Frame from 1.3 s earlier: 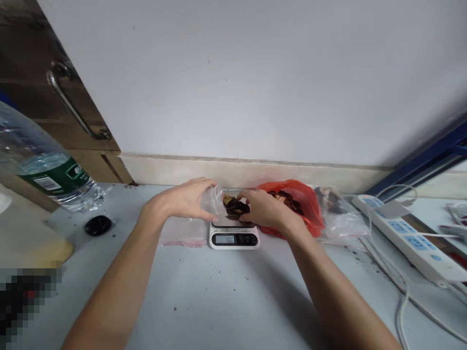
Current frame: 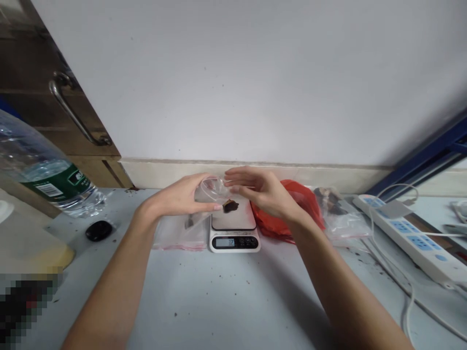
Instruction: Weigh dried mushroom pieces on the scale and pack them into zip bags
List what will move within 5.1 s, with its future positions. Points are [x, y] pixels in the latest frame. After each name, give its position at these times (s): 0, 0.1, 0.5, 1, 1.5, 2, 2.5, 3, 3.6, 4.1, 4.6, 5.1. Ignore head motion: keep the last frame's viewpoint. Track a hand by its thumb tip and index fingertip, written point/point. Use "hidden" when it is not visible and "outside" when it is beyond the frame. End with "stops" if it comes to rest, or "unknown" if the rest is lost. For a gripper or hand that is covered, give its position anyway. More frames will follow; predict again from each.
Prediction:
clear zip bag: [198, 205] [197, 205] [191, 214] [203, 202] [230, 205] [232, 210] [232, 201] [266, 216] [344, 209] stops
portion of dried mushroom pieces: [191, 221] [188, 221] [175, 224] [199, 217] [232, 216] [232, 221] [226, 211] [277, 202] [326, 192] stops
left hand: [224, 207]/[222, 182] [220, 205]/[219, 182] [212, 214]/[213, 199] [220, 203]/[225, 176] [214, 179]/[215, 186] [230, 186]/[225, 196] [211, 173]/[205, 182] [274, 191]/[280, 200] [267, 211]/[269, 216] [262, 211]/[263, 218] [258, 207]/[262, 215] [244, 197]/[247, 201]
right hand: [235, 190]/[221, 178] [239, 191]/[224, 183] [241, 208]/[226, 210] [236, 193]/[224, 188] [233, 188]/[244, 188] [234, 190]/[234, 196] [256, 184]/[264, 193] [267, 207]/[259, 213] [321, 223]/[313, 199] [282, 218]/[273, 201] [264, 213]/[269, 215] [279, 210]/[269, 203]

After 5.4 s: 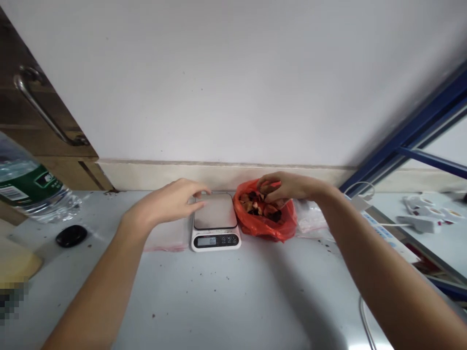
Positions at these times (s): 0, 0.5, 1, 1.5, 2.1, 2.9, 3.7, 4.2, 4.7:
clear zip bag: hidden hidden [163, 233] [162, 232] [175, 209] [201, 203] [181, 212] [186, 214] [179, 214]
portion of dried mushroom pieces: [267, 190] [206, 206] [211, 210] [211, 210] [211, 210] [211, 210] [212, 207] stops
left hand: [206, 201]/[209, 197] [181, 229]/[185, 212] [160, 250]/[169, 235] [162, 239]/[173, 239] [197, 191]/[189, 181] [204, 180]/[196, 168] [194, 219]/[197, 194] [200, 225]/[206, 206] [193, 218]/[196, 201]
right hand: [266, 203]/[255, 193] [218, 214]/[200, 210] [216, 199]/[210, 187] [220, 198]/[215, 188] [195, 194]/[208, 186] [211, 197]/[200, 194] [229, 219]/[220, 203] [219, 206]/[219, 199] [232, 220]/[222, 216]

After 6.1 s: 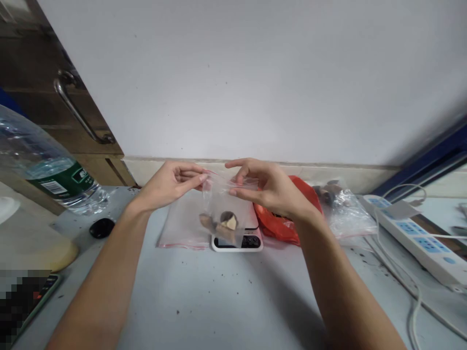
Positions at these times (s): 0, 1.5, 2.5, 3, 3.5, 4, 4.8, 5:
clear zip bag: [223, 209] [230, 205] [186, 183] [323, 170] [349, 201] [342, 206] stops
portion of dried mushroom pieces: [222, 227] [224, 215] [177, 197] [308, 169] [340, 191] [331, 194] stops
left hand: [213, 179]/[213, 177] [218, 184]/[217, 193] [174, 158]/[175, 162] [279, 201]/[290, 201] [283, 213]/[285, 219] [280, 212]/[281, 219] [262, 206]/[264, 212] [261, 205]/[263, 210]
right hand: [229, 191]/[241, 191] [246, 187]/[252, 195] [271, 175]/[272, 177] [348, 163]/[318, 155] [357, 199]/[335, 188] [330, 204]/[332, 182] [268, 212]/[264, 206] [268, 209]/[262, 205]

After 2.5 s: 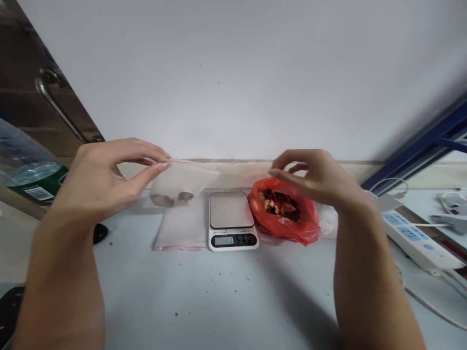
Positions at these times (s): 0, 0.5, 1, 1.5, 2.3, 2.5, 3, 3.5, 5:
clear zip bag: [181, 185] [315, 168] [339, 197] [333, 202] stops
portion of dried mushroom pieces: [172, 199] [299, 168] [330, 187] [321, 191] stops
portion of dried mushroom pieces: hidden hidden hidden hidden hidden [266, 196] [271, 199] [295, 181] [230, 206]
left hand: [168, 160]/[169, 164] [273, 199]/[284, 199] [277, 210]/[280, 216] [275, 210]/[276, 217] [257, 204]/[260, 210] [256, 204]/[258, 208] [246, 200]/[251, 205] [225, 198]/[225, 194] [200, 214]/[204, 201]
right hand: [265, 174]/[266, 175] [337, 160]/[309, 153] [346, 194]/[326, 184] [322, 200]/[324, 178] [263, 211]/[259, 205] [263, 207]/[258, 203] [267, 205]/[259, 204] [290, 193]/[276, 187] [242, 208]/[227, 199]

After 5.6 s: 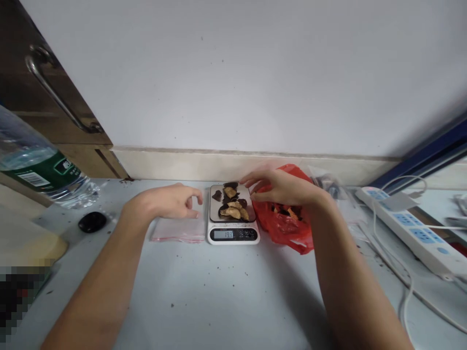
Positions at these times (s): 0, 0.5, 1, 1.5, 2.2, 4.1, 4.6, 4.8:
clear zip bag: [179, 225] [177, 225] [188, 208] [214, 184] [183, 200] [180, 218] stops
few dried mushroom pieces: [241, 212] [241, 212] [241, 212] [241, 212] [241, 208] [270, 178] [284, 194] [281, 201]
left hand: [198, 217]/[200, 208] [180, 222]/[187, 225] [208, 180]/[198, 169] [237, 205]/[229, 146] [191, 213]/[189, 179] [175, 234]/[189, 191] [215, 205]/[217, 200] [206, 204]/[206, 197]
right hand: [252, 197]/[236, 187] [279, 188]/[265, 180] [222, 183]/[212, 183] [230, 179]/[220, 171] [240, 210]/[230, 197] [270, 191]/[261, 176] [289, 204]/[281, 202] [283, 194]/[272, 188]

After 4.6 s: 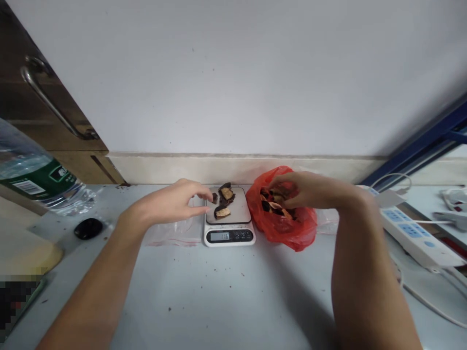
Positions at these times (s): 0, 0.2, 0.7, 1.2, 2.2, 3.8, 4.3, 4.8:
clear zip bag: [177, 224] [177, 224] [177, 224] [177, 224] [174, 220] [175, 206] [187, 191] [218, 204]
portion of dried mushroom pieces: [223, 200] [223, 200] [223, 200] [223, 200] [223, 200] [165, 217] [186, 203] [221, 226]
left hand: [211, 207]/[214, 203] [202, 207]/[203, 200] [191, 208]/[191, 193] [190, 208]/[191, 192] [180, 237]/[191, 191] [194, 214]/[192, 174] [207, 197]/[203, 154] [213, 171]/[208, 169]
right hand: [283, 204]/[275, 203] [277, 194]/[267, 189] [237, 181]/[222, 178] [262, 200]/[245, 192] [241, 194]/[237, 185] unknown

